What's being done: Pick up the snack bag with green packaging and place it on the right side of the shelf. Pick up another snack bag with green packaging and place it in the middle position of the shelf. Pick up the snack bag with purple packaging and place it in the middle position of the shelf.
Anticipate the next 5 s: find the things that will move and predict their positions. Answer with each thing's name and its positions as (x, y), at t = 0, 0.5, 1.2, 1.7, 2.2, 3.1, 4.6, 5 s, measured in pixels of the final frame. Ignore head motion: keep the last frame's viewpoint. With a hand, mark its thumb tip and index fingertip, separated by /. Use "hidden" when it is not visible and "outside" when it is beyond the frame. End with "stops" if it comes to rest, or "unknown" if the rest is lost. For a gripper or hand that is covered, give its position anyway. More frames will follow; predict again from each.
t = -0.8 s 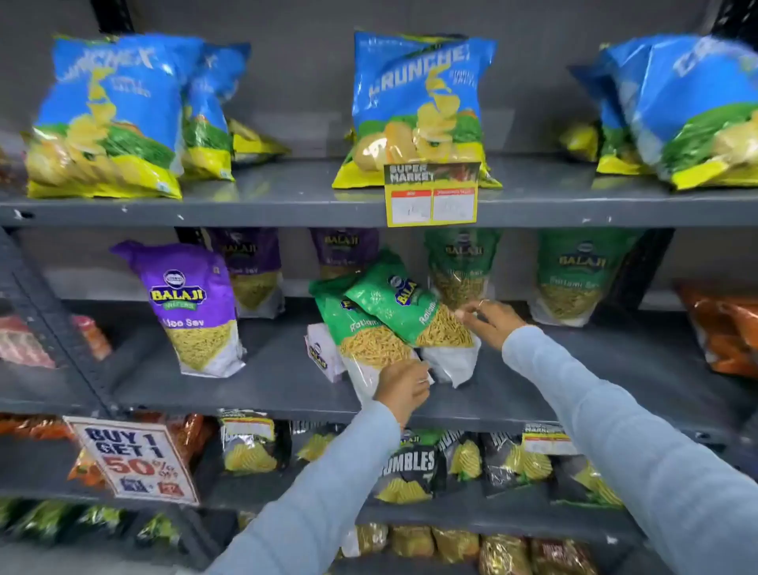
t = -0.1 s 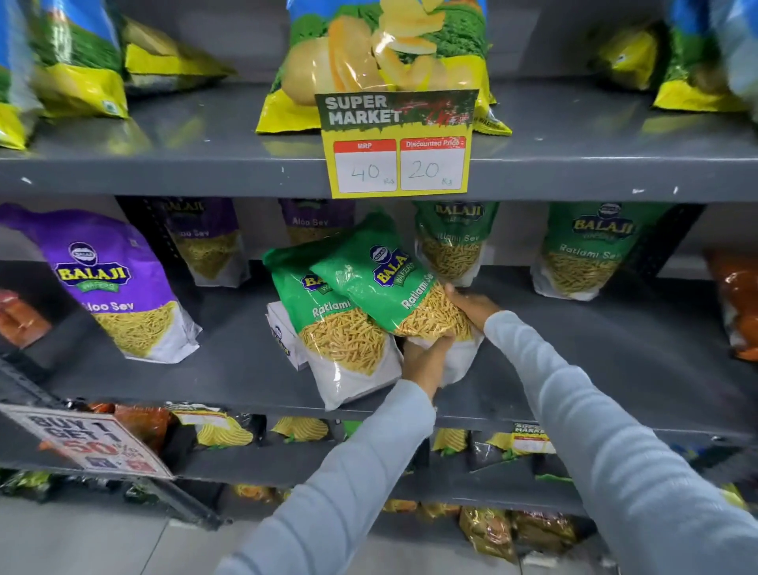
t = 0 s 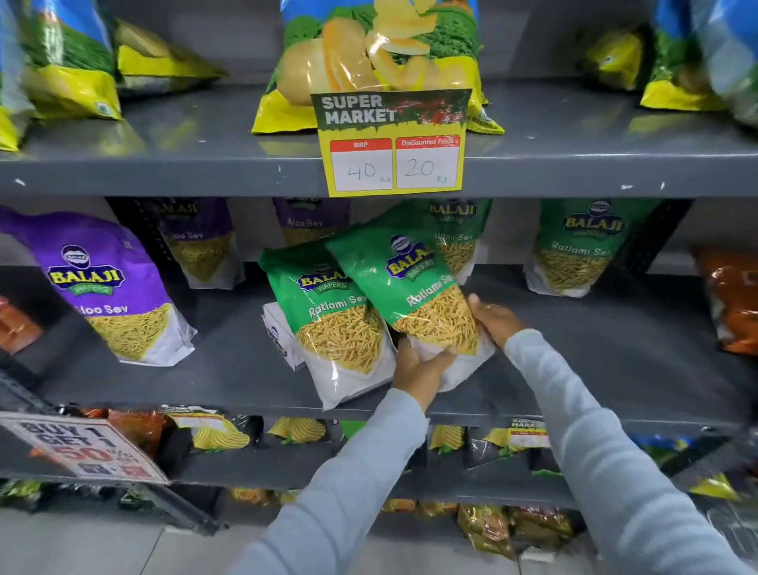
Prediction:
green Balaji Ratlami Sev bag: (420, 294) (456, 346) (609, 297) (646, 292) (629, 300) stops
green Balaji Ratlami Sev bag: (332, 322) (332, 322) (332, 322) (332, 322) (332, 322) (417, 313) (474, 289) (474, 289)
purple Balaji Aloo Sev bag: (282, 332) (282, 332) (282, 332) (282, 332) (282, 332) (282, 332) (342, 312) (339, 339)
left hand: (459, 347)/(433, 336) (436, 432)/(407, 380) (572, 381)/(552, 340) (595, 377)/(574, 330) (417, 366)/(416, 327) (400, 391)/(374, 357) (333, 338)/(316, 317) (310, 343)/(290, 359)
right hand: (463, 294)/(461, 309) (505, 419)/(494, 391) (606, 370)/(620, 346) (630, 354)/(648, 349) (441, 357)/(443, 353) (432, 380)/(452, 350) (355, 353)/(363, 367) (338, 356)/(364, 361)

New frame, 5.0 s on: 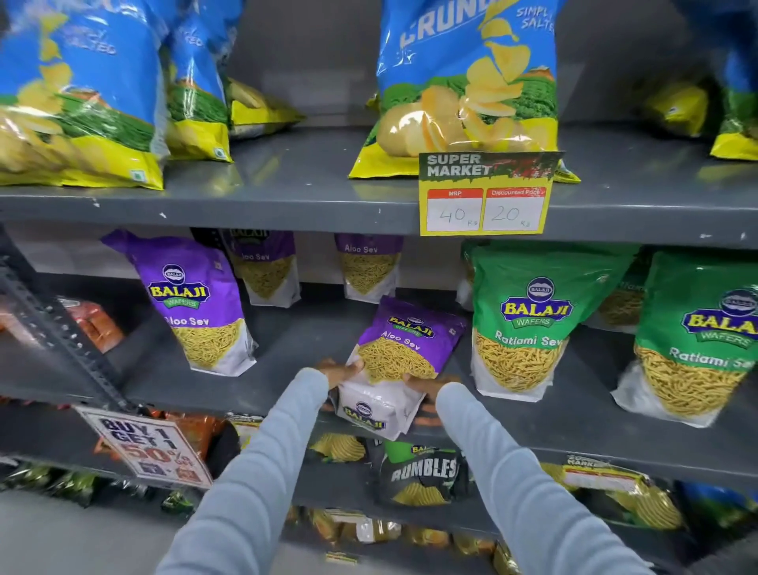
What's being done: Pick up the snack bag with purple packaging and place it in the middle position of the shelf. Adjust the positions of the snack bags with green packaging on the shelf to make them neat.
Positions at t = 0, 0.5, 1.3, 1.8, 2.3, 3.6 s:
green Balaji Ratlami Sev bag: (531, 322) (531, 322) (531, 322) (531, 322) (531, 322) (501, 324)
purple Balaji Aloo Sev bag: (397, 362) (386, 359) (357, 313) (335, 314) (326, 310) (326, 310)
left hand: (368, 363)/(346, 378) (344, 415)/(342, 409) (342, 353)/(319, 342) (319, 390)/(310, 364) (323, 393)/(294, 355) (487, 391)/(458, 365)
right hand: (396, 378)/(418, 384) (401, 417)/(406, 392) (377, 367)/(388, 333) (351, 388)/(370, 356) (349, 401)/(375, 347) (582, 375)/(656, 373)

